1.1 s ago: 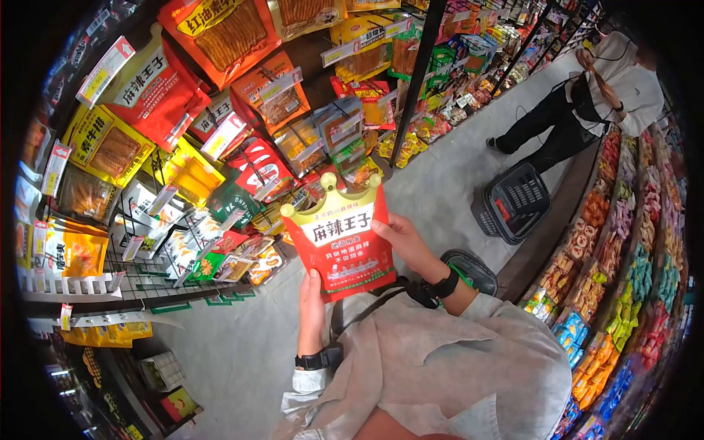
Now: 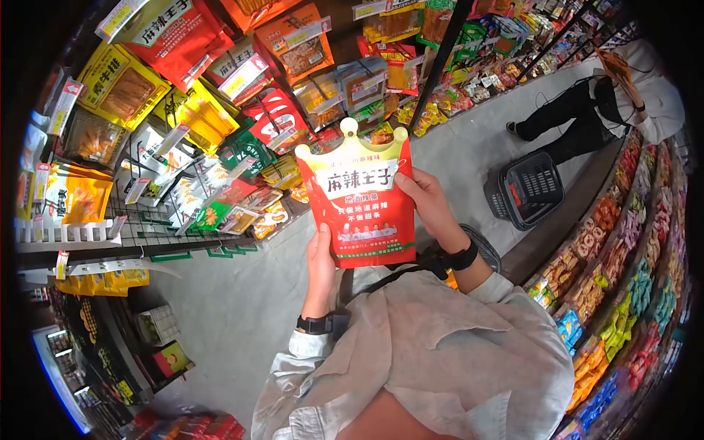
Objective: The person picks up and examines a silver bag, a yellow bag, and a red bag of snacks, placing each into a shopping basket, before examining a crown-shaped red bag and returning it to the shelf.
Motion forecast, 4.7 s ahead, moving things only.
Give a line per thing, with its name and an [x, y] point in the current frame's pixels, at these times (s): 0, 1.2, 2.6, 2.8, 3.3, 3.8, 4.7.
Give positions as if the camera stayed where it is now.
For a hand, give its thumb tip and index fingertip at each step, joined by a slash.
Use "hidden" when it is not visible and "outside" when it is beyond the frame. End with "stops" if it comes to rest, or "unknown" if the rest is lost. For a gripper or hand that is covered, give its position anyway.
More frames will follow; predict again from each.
crown-shaped red snack bag: [361, 200] [376, 179] [313, 234] [293, 232] [319, 205] [329, 244] [294, 303]
left hand: [321, 225]/[339, 220] [341, 206]/[357, 203] [284, 255]/[302, 248] [271, 260]/[289, 252] [323, 276]/[314, 256] [320, 280]/[318, 272] [298, 325]/[300, 307]
right hand: [399, 177]/[388, 175] [409, 151]/[398, 149] [350, 206]/[343, 208] [338, 230]/[344, 216] [328, 228]/[324, 220] [346, 255]/[338, 251] [303, 348]/[303, 319]

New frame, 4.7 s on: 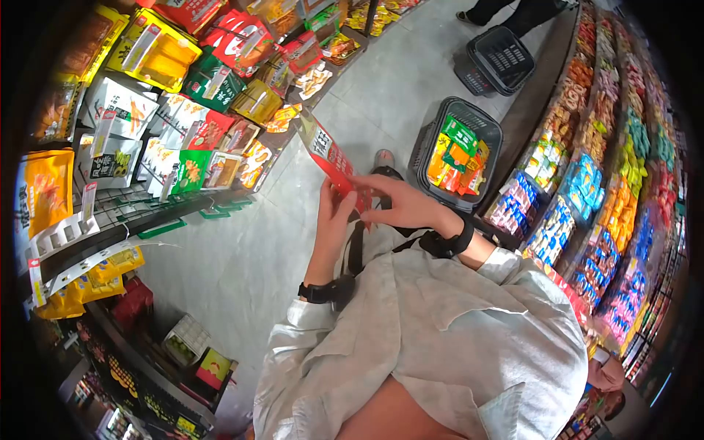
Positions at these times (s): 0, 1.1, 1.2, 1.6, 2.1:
crown-shaped red snack bag: [333, 165] [421, 145] [407, 139] [332, 100] [279, 74]
left hand: [348, 192]/[340, 175] [397, 170]/[403, 163] [385, 159]/[390, 152] [305, 124]/[313, 116] [259, 101]/[265, 94]
right hand: [366, 218]/[351, 181] [451, 154]/[448, 138] [440, 146]/[436, 131] [368, 106]/[363, 92] [308, 61]/[297, 57]

